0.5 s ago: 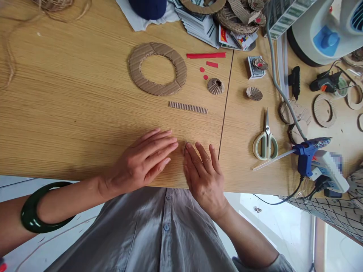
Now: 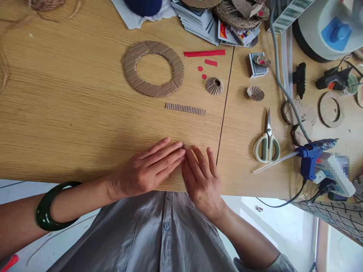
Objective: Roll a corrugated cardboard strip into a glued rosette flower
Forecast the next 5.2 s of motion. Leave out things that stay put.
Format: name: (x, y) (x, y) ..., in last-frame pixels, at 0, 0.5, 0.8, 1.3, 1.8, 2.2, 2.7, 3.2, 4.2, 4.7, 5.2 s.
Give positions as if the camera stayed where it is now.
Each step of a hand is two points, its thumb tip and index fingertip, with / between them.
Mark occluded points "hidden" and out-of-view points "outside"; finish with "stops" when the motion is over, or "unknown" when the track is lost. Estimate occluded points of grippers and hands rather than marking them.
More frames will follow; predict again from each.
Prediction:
small corrugated cardboard rosette: (184, 148) (180, 148) (181, 149) (183, 146) (181, 149) (184, 148) (185, 151) (187, 151) (183, 149) (214, 178) (214, 178)
left hand: (171, 168)/(184, 159) (170, 163)/(179, 158) (170, 162)/(181, 158) (170, 167)/(184, 150) (178, 170)/(183, 148) (177, 169)/(185, 147) (177, 169)/(186, 149) (179, 169)/(188, 148) (174, 169)/(181, 142) (135, 130)/(171, 111) (289, 221)/(273, 210)
right hand: (186, 171)/(181, 157) (188, 171)/(182, 152) (190, 167)/(185, 148) (186, 165)/(179, 149) (193, 166)/(188, 150) (187, 168)/(179, 153) (192, 169)/(183, 155) (193, 171)/(183, 157) (196, 155)/(188, 145) (270, 153)/(230, 135) (285, 226)/(263, 203)

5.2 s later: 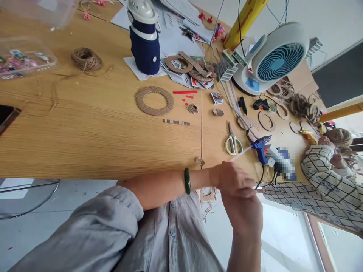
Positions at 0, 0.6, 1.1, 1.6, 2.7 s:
small corrugated cardboard rosette: (200, 161) (200, 161) (200, 153) (179, 126) (174, 124)
left hand: (249, 181)/(241, 180) (204, 152)/(201, 147) (200, 152)/(199, 153) (180, 126)/(177, 126) (172, 122)/(174, 124)
right hand: (244, 179)/(229, 167) (234, 146)/(219, 148) (261, 136)/(244, 137) unknown

